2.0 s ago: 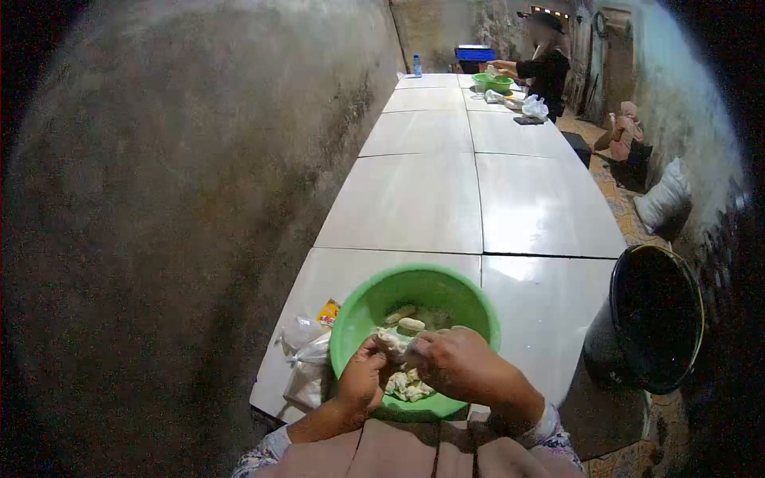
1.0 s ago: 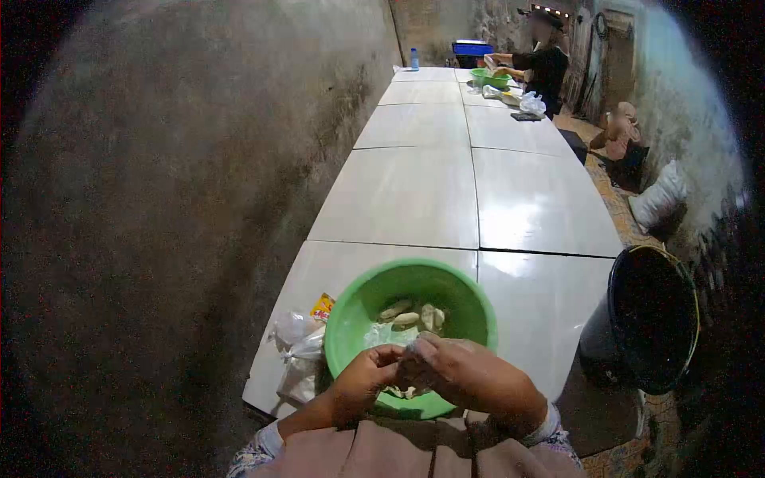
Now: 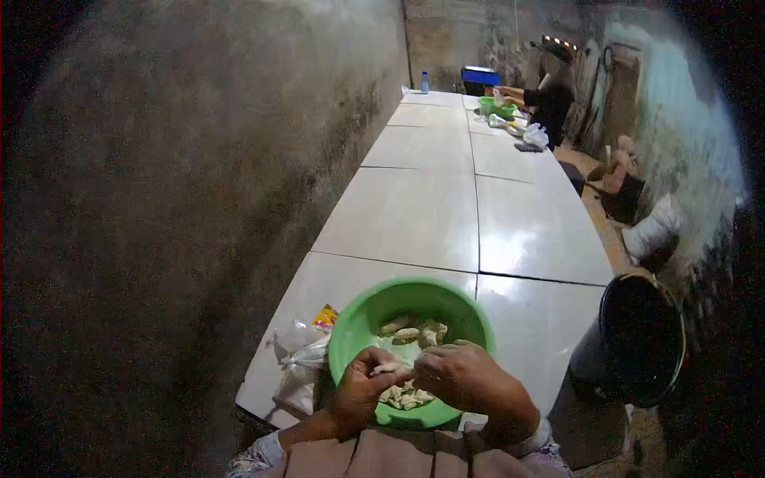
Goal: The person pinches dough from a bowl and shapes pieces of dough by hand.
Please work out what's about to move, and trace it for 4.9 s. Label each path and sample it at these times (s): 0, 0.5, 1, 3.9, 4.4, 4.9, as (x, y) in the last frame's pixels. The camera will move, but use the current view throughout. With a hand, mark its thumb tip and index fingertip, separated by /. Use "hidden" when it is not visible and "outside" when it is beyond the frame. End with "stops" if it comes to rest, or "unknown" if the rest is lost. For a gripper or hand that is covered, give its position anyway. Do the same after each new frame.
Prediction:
small oblong piece of dough: (390, 368) (356, 369) (392, 371) (442, 361) (439, 362) (430, 363)
left hand: (396, 372)/(393, 362) (360, 371)/(350, 359) (392, 378)/(390, 360) (394, 325)/(460, 320) (410, 323)/(452, 335) (421, 338)/(447, 329)
right hand: (422, 382)/(421, 366) (416, 376)/(422, 361) (402, 379)/(404, 371) (431, 321)/(468, 288) (483, 314)/(493, 268) (439, 336)/(444, 291)

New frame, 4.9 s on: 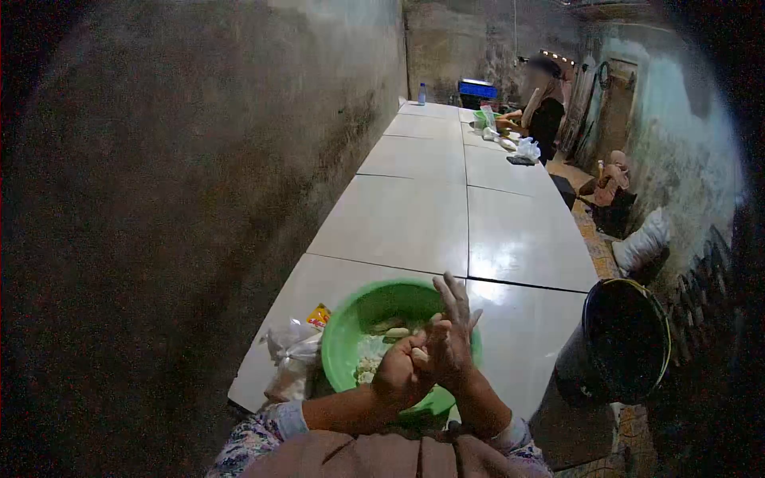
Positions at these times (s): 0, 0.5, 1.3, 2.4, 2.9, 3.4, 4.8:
rough lump of pale dough: (422, 335) (422, 335) (422, 335) (422, 335) (435, 333) (419, 320) (456, 329)
left hand: (412, 331)/(436, 323) (379, 344)/(418, 298) (385, 329)/(441, 315) (420, 376)/(417, 369) (437, 338)/(440, 317) (411, 321)/(412, 300) (392, 337)/(389, 327)
right hand: (428, 327)/(434, 288) (403, 362)/(401, 303) (443, 316)/(447, 279) (466, 318)/(463, 309) (472, 320)/(469, 310) (431, 338)/(435, 310) (468, 329)/(466, 317)

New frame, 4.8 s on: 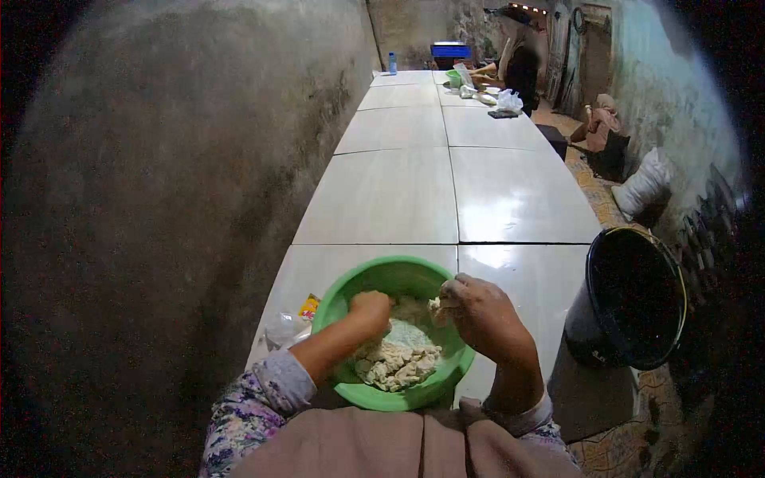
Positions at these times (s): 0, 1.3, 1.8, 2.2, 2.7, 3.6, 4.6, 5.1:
rough lump of pale dough: (439, 307) (363, 335) (359, 344) (353, 355) (358, 347) (368, 335) (348, 355) (314, 357)
left hand: (385, 319)/(380, 308) (386, 323)/(396, 319) (389, 323)/(405, 314) (388, 337)/(398, 336) (396, 354)/(399, 324) (348, 281)/(371, 308) (369, 308)/(403, 313) (322, 322)/(334, 348)
right hand: (453, 305)/(449, 292) (403, 317)/(391, 296) (400, 319)/(394, 311) (464, 259)/(466, 256) (448, 315)/(421, 286) (445, 310)/(429, 259) (395, 337)/(387, 331) (413, 348)/(400, 340)

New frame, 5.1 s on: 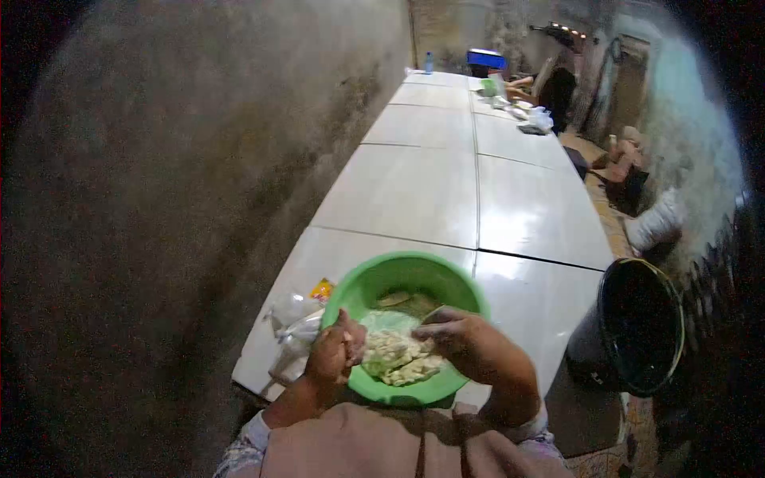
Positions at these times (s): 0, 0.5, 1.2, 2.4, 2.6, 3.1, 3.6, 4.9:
rough lump of pale dough: (350, 341) (416, 331) (422, 328) (416, 328) (411, 325) (412, 343) hidden (405, 345)
left hand: (342, 307)/(351, 334) (417, 332)/(431, 307) (402, 311)/(434, 316) (420, 336)/(425, 321) (413, 336)/(418, 331) (421, 343)/(429, 331) (408, 341)/(424, 339) (406, 337)/(425, 342)
right hand: (433, 344)/(421, 334) (436, 317)/(442, 279) (432, 332)/(433, 320) (432, 330)/(426, 314) (436, 335)/(429, 310) (424, 338)/(422, 322) (432, 353)/(417, 334) (428, 358)/(412, 336)

